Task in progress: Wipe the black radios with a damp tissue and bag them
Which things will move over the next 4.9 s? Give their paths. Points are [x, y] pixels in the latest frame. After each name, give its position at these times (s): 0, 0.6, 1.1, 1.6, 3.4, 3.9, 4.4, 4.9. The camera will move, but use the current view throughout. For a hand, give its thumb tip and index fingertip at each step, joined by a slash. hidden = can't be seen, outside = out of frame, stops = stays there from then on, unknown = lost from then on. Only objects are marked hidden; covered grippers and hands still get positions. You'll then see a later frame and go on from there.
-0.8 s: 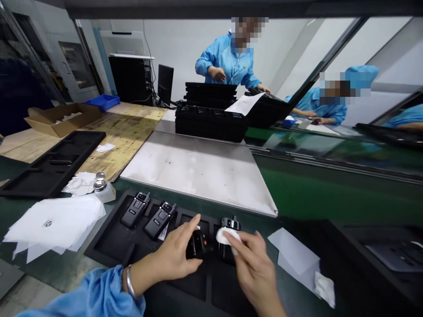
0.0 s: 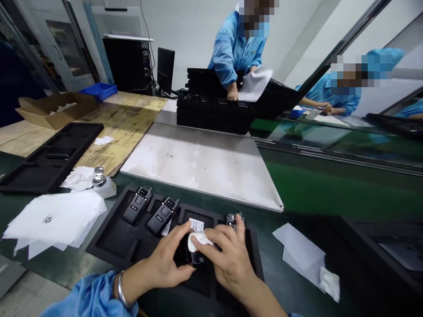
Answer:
white wiping tissue: [198, 240] [267, 266] [252, 260] [266, 261] hidden hidden [175, 206] [137, 186]
black handheld radio: [137, 205] [137, 205] [137, 205] [137, 205] [131, 221] [138, 196] [133, 202] [132, 202]
black handheld radio: [190, 251] [194, 223] stops
black handheld radio: [232, 222] [244, 250] [247, 275] [240, 276] [230, 233] stops
left hand: [187, 263]/[186, 226] [250, 238]/[239, 201] [235, 282]/[247, 237] [230, 282]/[243, 240] [133, 229]/[117, 203] [138, 203]/[129, 181] [132, 240]/[137, 219] [136, 238]/[137, 219]
right hand: [216, 244]/[198, 241] [267, 279]/[265, 262] [283, 276]/[260, 262] [279, 271]/[253, 258] unknown

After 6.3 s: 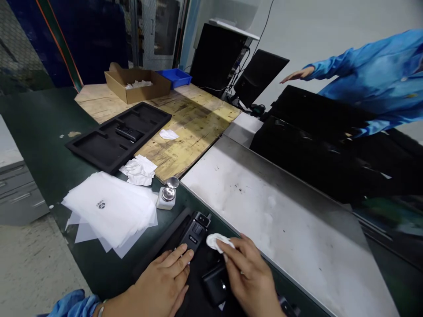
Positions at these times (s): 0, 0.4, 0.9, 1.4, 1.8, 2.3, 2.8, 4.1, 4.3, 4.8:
white wiping tissue: [217, 241] [194, 247] [185, 232] [192, 233] [199, 234] [188, 245] [237, 261] [253, 284] [235, 256] [254, 283]
black handheld radio: [217, 282] [217, 282] [217, 282] [217, 282] [217, 282] [217, 282] [221, 279] [229, 283] [228, 285] [229, 282]
left hand: [187, 285]/[192, 267] [187, 290]/[191, 268] [186, 289]/[193, 268] [185, 287]/[192, 269] [184, 286]/[190, 269] [182, 284]/[191, 272] outside/[230, 308] outside/[229, 311] outside/[229, 310] outside/[232, 315]
right hand: [223, 249]/[211, 240] [198, 249]/[194, 246] [190, 238]/[188, 241] [194, 240]/[189, 239] [204, 244]/[198, 243] [197, 252]/[190, 253] [253, 272]/[245, 267] [266, 284]/[242, 271] [260, 277]/[240, 271] [266, 280]/[245, 271]

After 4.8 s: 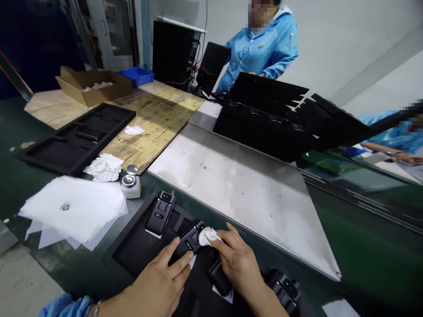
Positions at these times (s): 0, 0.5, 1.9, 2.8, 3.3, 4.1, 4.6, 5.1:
white wiping tissue: [208, 236] [184, 235] [225, 262] [270, 273] [268, 256] [267, 257] [243, 238] [238, 232]
black handheld radio: [221, 275] [221, 275] [235, 264] [235, 265] [232, 262] [231, 261] stops
left hand: [182, 285]/[194, 267] [176, 288]/[186, 269] outside/[222, 291] [206, 314]/[231, 299] [205, 312]/[231, 291] [208, 311]/[231, 291] [207, 308]/[230, 289] [207, 307]/[230, 290]
right hand: [216, 230]/[201, 230] [198, 253]/[188, 245] [236, 284]/[222, 267] [272, 291]/[255, 273] [264, 255]/[258, 252] [264, 252]/[260, 250] [249, 241]/[242, 241] [247, 241]/[241, 241]

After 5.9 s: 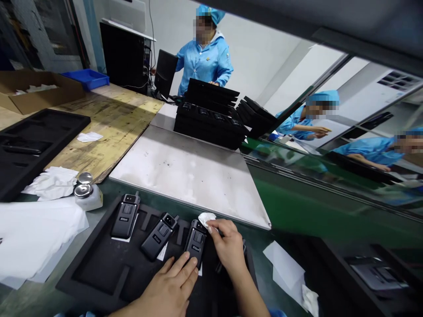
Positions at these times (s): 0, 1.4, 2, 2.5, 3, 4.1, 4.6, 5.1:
white wiping tissue: [206, 219] [244, 250] [238, 244] [233, 240] [235, 238] [236, 238] [240, 241] [246, 247]
black handheld radio: [223, 266] [223, 266] [227, 265] [230, 265] [237, 268] stops
right hand: [210, 232]/[206, 231] [256, 266]/[252, 257] unknown

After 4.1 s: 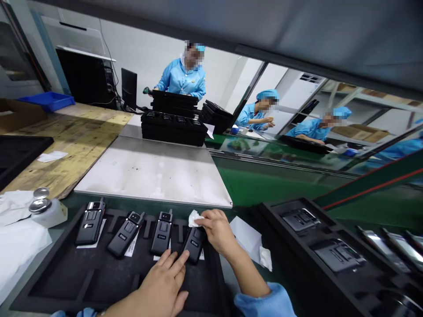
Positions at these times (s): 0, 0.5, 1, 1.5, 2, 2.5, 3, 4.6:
white wiping tissue: [194, 218] [198, 220] [204, 224] [198, 238] [192, 242] [182, 249] [156, 232] [120, 223]
left hand: [189, 296]/[187, 267] [189, 296]/[187, 266] [190, 297]/[187, 267] [189, 293]/[186, 269] [188, 295]/[186, 271] [182, 297]/[181, 271] [156, 298]/[157, 270] [97, 279]/[106, 263]
right hand: [205, 223]/[194, 223] [209, 223]/[197, 227] [212, 224]/[201, 227] [202, 249]/[197, 243] [196, 250]/[189, 245] [190, 254]/[184, 249] [162, 244]/[155, 241] [119, 236]/[113, 233]

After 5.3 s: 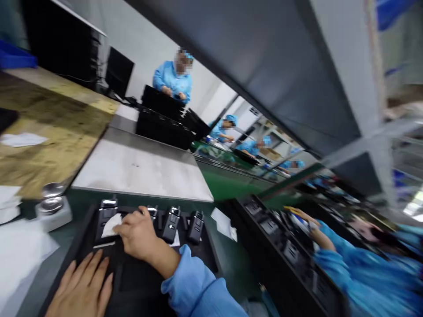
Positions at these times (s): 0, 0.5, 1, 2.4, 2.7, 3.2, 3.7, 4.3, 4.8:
white wiping tissue: [112, 225] [195, 232] [244, 235] [119, 208] [156, 194] [155, 213] [183, 209] [206, 211] [206, 217]
black handheld radio: [151, 216] [151, 216] [151, 216] [151, 216] [151, 216] [148, 227] stops
right hand: [128, 229]/[122, 226] [245, 249]/[241, 249] [244, 234]/[241, 236] [129, 203]/[118, 212] [163, 193]/[154, 196] [162, 210]/[152, 216] [191, 207]/[182, 209] [212, 211]/[204, 213] [214, 217]/[204, 219]

